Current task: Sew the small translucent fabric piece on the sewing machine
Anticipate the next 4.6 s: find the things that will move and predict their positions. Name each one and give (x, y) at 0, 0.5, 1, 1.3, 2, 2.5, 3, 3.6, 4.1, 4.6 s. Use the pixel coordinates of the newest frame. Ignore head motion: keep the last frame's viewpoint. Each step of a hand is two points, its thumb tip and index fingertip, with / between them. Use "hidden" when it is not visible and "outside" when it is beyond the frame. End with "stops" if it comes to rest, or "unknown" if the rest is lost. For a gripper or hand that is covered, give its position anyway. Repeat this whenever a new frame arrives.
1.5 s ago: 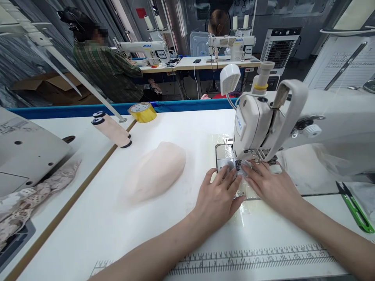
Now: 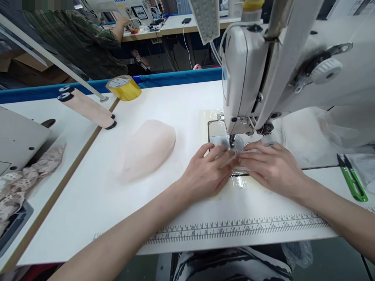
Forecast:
left hand: (232, 170)/(240, 161) (237, 185)/(237, 161) (237, 180)/(237, 151) (236, 177)/(236, 155) (236, 175)/(235, 154) (237, 173)/(235, 151) (235, 170)/(234, 149) (235, 168)/(234, 149) (233, 166)/(232, 149) (229, 164)/(229, 152)
right hand: (245, 162)/(241, 165) (250, 162)/(239, 163) (249, 155)/(236, 154) (243, 158)/(234, 152) (238, 163)/(234, 151) (239, 161)/(235, 149) (239, 161)/(235, 146) (238, 159)/(235, 142) (249, 149)/(242, 146) (263, 148)/(253, 154)

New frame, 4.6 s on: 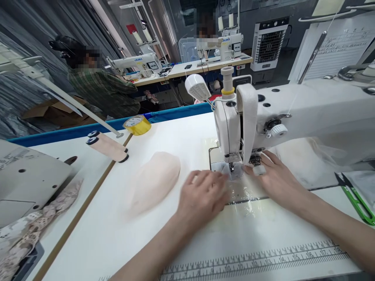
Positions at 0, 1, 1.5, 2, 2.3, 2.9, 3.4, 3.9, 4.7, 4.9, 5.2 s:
left hand: (231, 191)/(230, 180) (233, 190)/(239, 181) (236, 194)/(237, 180) (238, 197)/(237, 180) (238, 197)/(237, 180) (237, 196)/(236, 179) (238, 196)/(234, 177) (237, 177)/(235, 177) (230, 195)/(237, 184) (230, 194)/(236, 183) (230, 190)/(237, 180)
right hand: (262, 172)/(254, 178) (260, 186)/(240, 187) (258, 181)/(239, 178) (256, 181)/(239, 177) (259, 181)/(238, 177) (257, 181)/(236, 173) (245, 178)/(240, 182) (242, 175)/(240, 175) (243, 191)/(237, 185) (242, 190)/(237, 185) (242, 189)/(237, 182)

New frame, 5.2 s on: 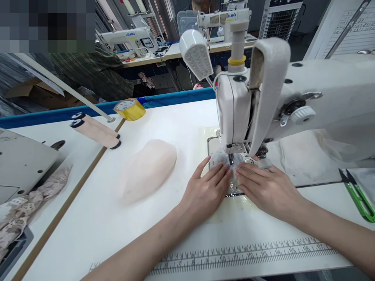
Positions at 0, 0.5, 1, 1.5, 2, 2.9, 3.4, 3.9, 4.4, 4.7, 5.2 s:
small translucent fabric piece: (229, 162) (227, 161) (227, 161) (224, 158) (222, 156) outside (164, 263) (180, 233) (193, 216) (196, 214) (200, 216)
left hand: (229, 183)/(236, 172) (230, 185)/(235, 174) (232, 191)/(233, 176) (231, 183)/(231, 168) (225, 174)/(226, 161) (118, 235)/(137, 246) (159, 223)/(171, 226) (182, 204)/(179, 208) (189, 239)/(194, 239) (194, 240)/(197, 238) (210, 272)/(210, 250)
right hand: (241, 182)/(236, 174) (252, 172)/(236, 168) (256, 175)/(237, 172) (251, 171)/(235, 167) (257, 168)/(237, 165) outside/(173, 267) (176, 245)/(183, 226) (189, 227)/(192, 220) (197, 195)/(189, 196) (194, 199)/(192, 194) (200, 198)/(196, 190)

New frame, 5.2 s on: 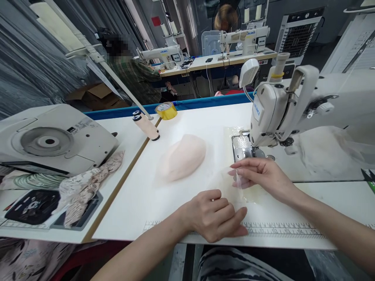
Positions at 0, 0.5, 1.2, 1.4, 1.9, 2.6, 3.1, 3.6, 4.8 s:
small translucent fabric piece: (236, 186) (233, 187) (219, 185) (217, 185) (219, 188) (218, 183) (210, 186) (210, 187) (240, 210)
left hand: (245, 226)/(244, 211) (244, 181)/(240, 177) (226, 164)/(226, 172) (224, 162)/(226, 171) (223, 166)/(221, 167) (218, 159)/(215, 163) (218, 161)/(218, 164) (218, 162)/(217, 165) (250, 210)/(252, 204)
right hand: (237, 170)/(231, 168) (239, 178)/(228, 167) (237, 180)/(232, 161) (236, 180)/(232, 162) (239, 174)/(234, 160) (237, 177)/(234, 164) (229, 190)/(229, 193) (231, 185)/(232, 190) (248, 201)/(253, 199)

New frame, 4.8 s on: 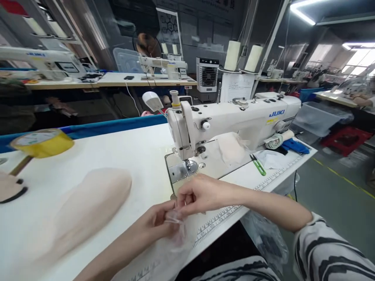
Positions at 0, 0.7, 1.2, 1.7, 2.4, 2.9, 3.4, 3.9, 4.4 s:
small translucent fabric piece: (173, 234) (170, 238) (167, 239) (166, 242) (164, 229) (169, 226) (166, 230) (168, 227) (171, 225)
green thread snips: (258, 165) (258, 167) (260, 161) (236, 185) (190, 186) (192, 200) (187, 208) (193, 186) (194, 187)
left hand: (182, 227)/(186, 219) (173, 197)/(175, 205) (170, 198)/(176, 203) (169, 198)/(175, 199) (162, 202)/(167, 201) (167, 203)/(169, 204) (167, 203)/(169, 205) (162, 203)/(167, 202) (163, 203)/(168, 201)
right hand: (179, 220)/(184, 215) (252, 164)/(251, 163) (264, 169)/(256, 157) (227, 199)/(218, 185) (173, 194)/(171, 194) (179, 196)/(170, 199) (181, 190)/(178, 198) (182, 187)/(178, 190) (181, 188)/(176, 190)

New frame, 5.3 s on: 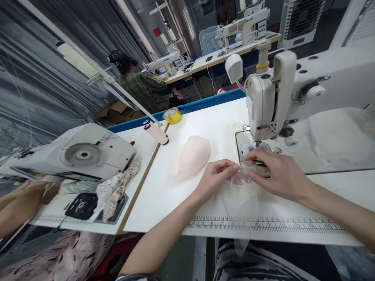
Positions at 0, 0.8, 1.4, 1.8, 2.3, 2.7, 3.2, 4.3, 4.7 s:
green thread snips: (258, 162) (245, 162) (245, 163) (245, 163) (261, 166) (263, 169) (264, 169) (260, 172) (268, 166)
left hand: (241, 167)/(243, 171) (241, 169)/(243, 173) (240, 167)/(242, 173) (240, 168)/(242, 174) (239, 165)/(240, 172) (241, 167)/(241, 174) (241, 167)/(241, 174) (243, 170)/(242, 177) (245, 177)/(243, 180)
right hand: (246, 170)/(247, 163) (249, 169)/(239, 155) (249, 170)/(239, 156) (249, 170)/(239, 156) (245, 173)/(244, 164) (245, 172)/(243, 166) (245, 172)/(244, 165) (250, 169)/(245, 171) (264, 162)/(254, 166)

